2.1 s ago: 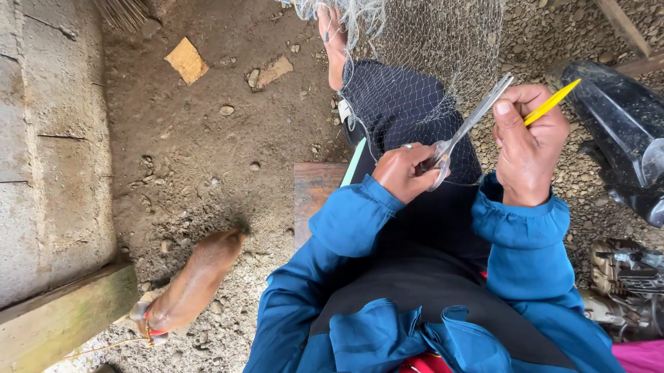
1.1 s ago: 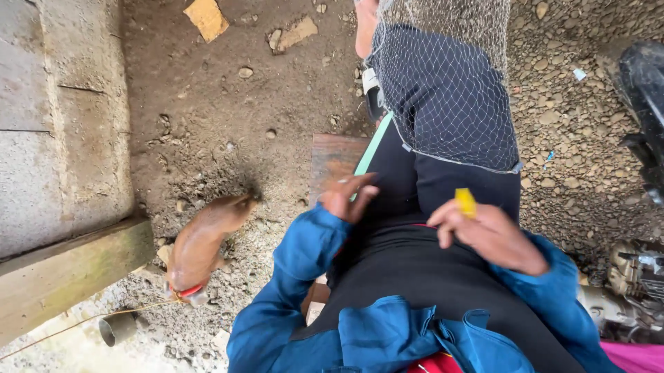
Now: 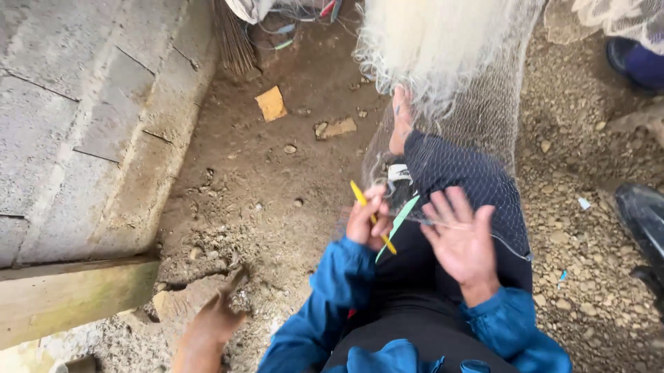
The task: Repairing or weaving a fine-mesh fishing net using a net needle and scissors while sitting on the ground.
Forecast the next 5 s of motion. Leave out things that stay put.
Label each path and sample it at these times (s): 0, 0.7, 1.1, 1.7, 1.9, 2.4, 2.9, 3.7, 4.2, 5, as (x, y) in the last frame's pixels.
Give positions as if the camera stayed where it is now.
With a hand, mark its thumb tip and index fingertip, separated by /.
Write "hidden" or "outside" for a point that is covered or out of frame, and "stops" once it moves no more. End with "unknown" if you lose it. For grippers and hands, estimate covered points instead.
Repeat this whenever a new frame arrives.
yellow net needle: (372, 218) (339, 204) (330, 210) (341, 214) (387, 232) (453, 273) (362, 202) (314, 222) (319, 220) (318, 227)
white fine-mesh fishing net: (446, 130) (517, 141) (515, 128) (499, 130) (490, 134) (502, 154) (511, 141) (494, 150) (501, 150) (496, 140)
left hand: (375, 196)/(379, 187) (329, 188)/(330, 182) (321, 193)/(324, 190) (340, 195)/(343, 195) (391, 217)/(392, 212) (456, 253)/(460, 237) (348, 179)/(352, 174) (308, 202)/(311, 202) (306, 200)/(310, 200) (307, 204)/(314, 205)
right hand: (499, 210)/(463, 191) outside outside outside outside outside unknown

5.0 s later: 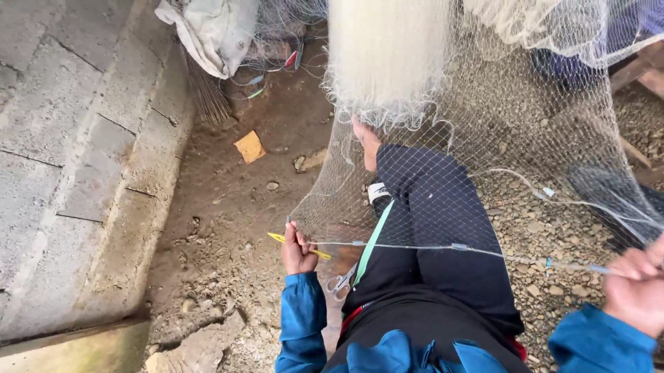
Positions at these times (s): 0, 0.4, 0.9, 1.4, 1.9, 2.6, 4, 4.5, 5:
yellow net needle: (299, 246) (321, 250) (323, 246) (326, 245) (328, 244) (331, 244) (333, 299) (331, 299) (326, 295)
white fine-mesh fishing net: (441, 145) (418, 140) (424, 130) (416, 118) (415, 123) (417, 128) (417, 98) (417, 104) (422, 102)
left hand: (287, 226)/(293, 226) (319, 227)/(327, 232) (323, 226)/(330, 227) (328, 227)/(333, 229) (331, 225)/(334, 228) (333, 224)/(336, 226) (334, 302)/(327, 297) (332, 300)/(326, 298) (323, 300)/(317, 297)
right hand: outside (560, 138)/(507, 120) (538, 89)/(521, 87) (545, 80)/(534, 79) (498, 100)/(460, 105) (512, 73)/(499, 76) (520, 73)/(512, 77) stops

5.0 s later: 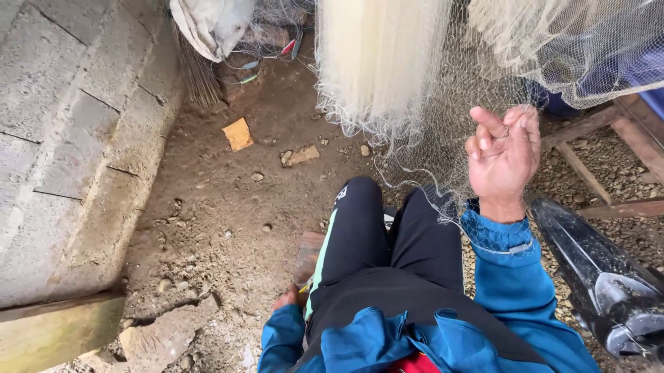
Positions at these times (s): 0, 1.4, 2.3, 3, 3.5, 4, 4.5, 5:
metal scissors: hidden (404, 132) (471, 195) (473, 187) (471, 187) (421, 186) (303, 284) hidden
yellow net needle: (303, 290) (353, 164) (431, 233) (439, 227) (439, 226) (395, 226) (299, 301) (290, 265)
white fine-mesh fishing net: (425, 130) (442, 108) (450, 108) (442, 111) (442, 112) (442, 112) (440, 117) (445, 124)
left hand: (300, 295)/(294, 291) (380, 138)/(367, 129) (467, 237)/(481, 233) (474, 220)/(489, 222) (470, 214)/(487, 221) (416, 219)/(430, 219) (301, 302)/(294, 302) (301, 270)/(296, 260)
right hand: (526, 117)/(516, 123) (516, 117)/(503, 126) (538, 122)/(523, 126) (518, 125)/(508, 128) (519, 124)/(507, 125) (527, 118)/(511, 121) (543, 111)/(533, 113) (551, 110)/(542, 109)

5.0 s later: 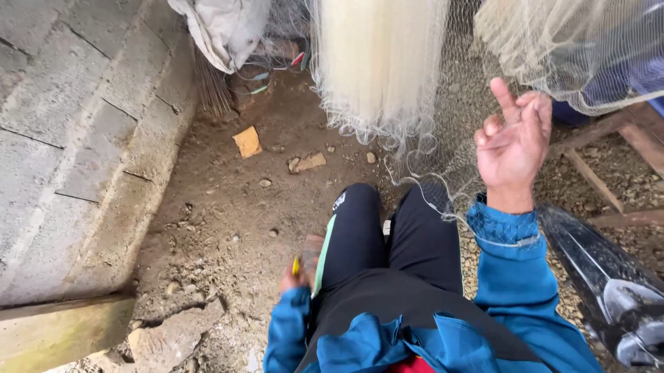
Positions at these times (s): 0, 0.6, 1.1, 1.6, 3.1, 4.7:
yellow net needle: (296, 268) (427, 131) (353, 139) (346, 164) (277, 184) (278, 170)
white fine-mesh fishing net: (436, 124) (435, 121) (392, 120) (381, 128) (352, 148) (388, 181)
left hand: (307, 274)/(302, 263) (449, 108)/(444, 88) (383, 125)/(386, 121) (376, 168)/(378, 150) (310, 177)/(312, 156) (299, 173)/(298, 148)
right hand: (536, 108)/(527, 107) (527, 117)/(512, 122) (515, 147)/(490, 141) (496, 276)/(501, 280) (402, 188)/(390, 204) (551, 305)/(544, 297)

